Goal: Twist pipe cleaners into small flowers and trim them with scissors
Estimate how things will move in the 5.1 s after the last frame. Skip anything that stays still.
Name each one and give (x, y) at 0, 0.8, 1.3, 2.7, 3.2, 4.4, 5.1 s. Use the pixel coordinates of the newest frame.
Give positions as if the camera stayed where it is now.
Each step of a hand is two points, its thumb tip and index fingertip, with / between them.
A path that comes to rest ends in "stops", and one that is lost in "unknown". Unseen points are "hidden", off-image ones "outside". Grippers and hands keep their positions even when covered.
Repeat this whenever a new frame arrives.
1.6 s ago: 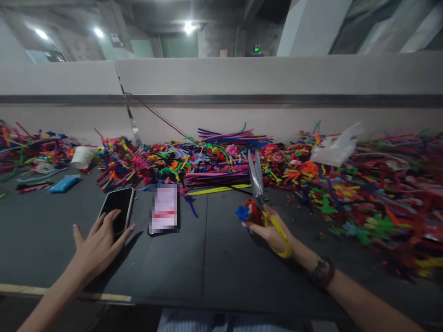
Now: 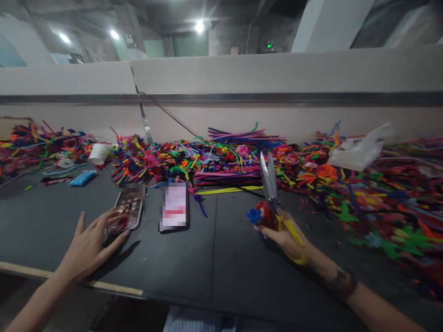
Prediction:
left hand: (127, 230)/(125, 210) (193, 216)/(195, 207) (251, 226)/(253, 228) (151, 221)/(143, 204) (134, 219)/(117, 202) (139, 227)/(128, 211) (258, 224)/(261, 221)
right hand: (255, 226)/(259, 216) (255, 224)/(259, 214) (250, 228)/(256, 219) (252, 226)/(254, 215) (253, 227)/(254, 214) (251, 226)/(254, 213) (253, 225)/(250, 211)

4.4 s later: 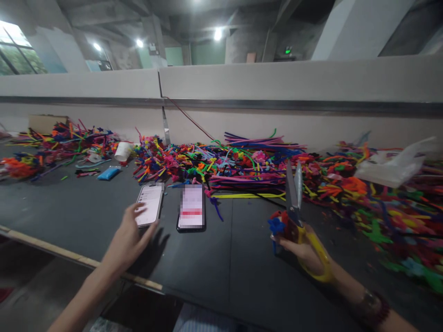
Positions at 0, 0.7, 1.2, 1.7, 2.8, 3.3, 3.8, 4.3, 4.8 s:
left hand: (161, 224)/(151, 207) (281, 233)/(282, 231) (273, 227)/(273, 226) (277, 231)/(277, 229) unknown
right hand: (272, 235)/(274, 222) (274, 234)/(270, 219) (278, 230)/(278, 223) (272, 234)/(280, 228) (277, 232)/(280, 219) (276, 232)/(280, 220) (275, 231)/(283, 223) (276, 231)/(280, 219) (276, 231)/(280, 219)

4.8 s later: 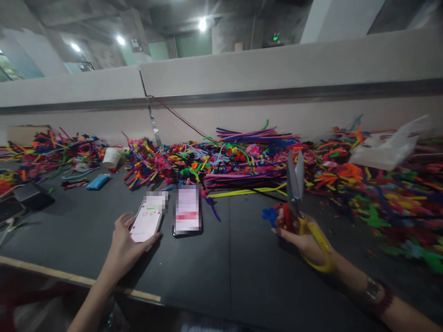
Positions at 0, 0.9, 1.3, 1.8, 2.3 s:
scissors with yellow and red handles: (300, 216) (299, 217) (299, 217) (303, 223) (295, 229)
blue pipe cleaner flower: (270, 215) (269, 217) (268, 218) (274, 228) (239, 202)
right hand: (274, 228)/(277, 215) (273, 231)/(276, 216) (275, 231)/(276, 219) (275, 236)/(277, 224) (295, 246)/(303, 243)

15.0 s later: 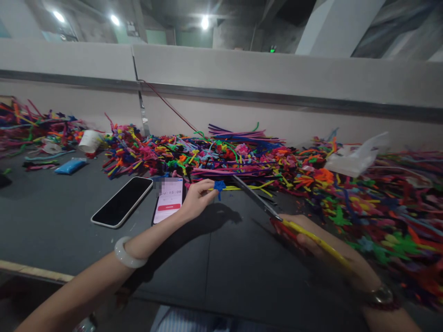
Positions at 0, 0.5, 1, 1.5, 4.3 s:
scissors with yellow and red handles: (279, 219) (277, 229) (276, 230) (276, 229) (278, 226)
right hand: (295, 237)/(281, 236) (296, 249)/(287, 250) (290, 253)/(291, 249) (287, 251)/(293, 248) (283, 241)/(293, 246)

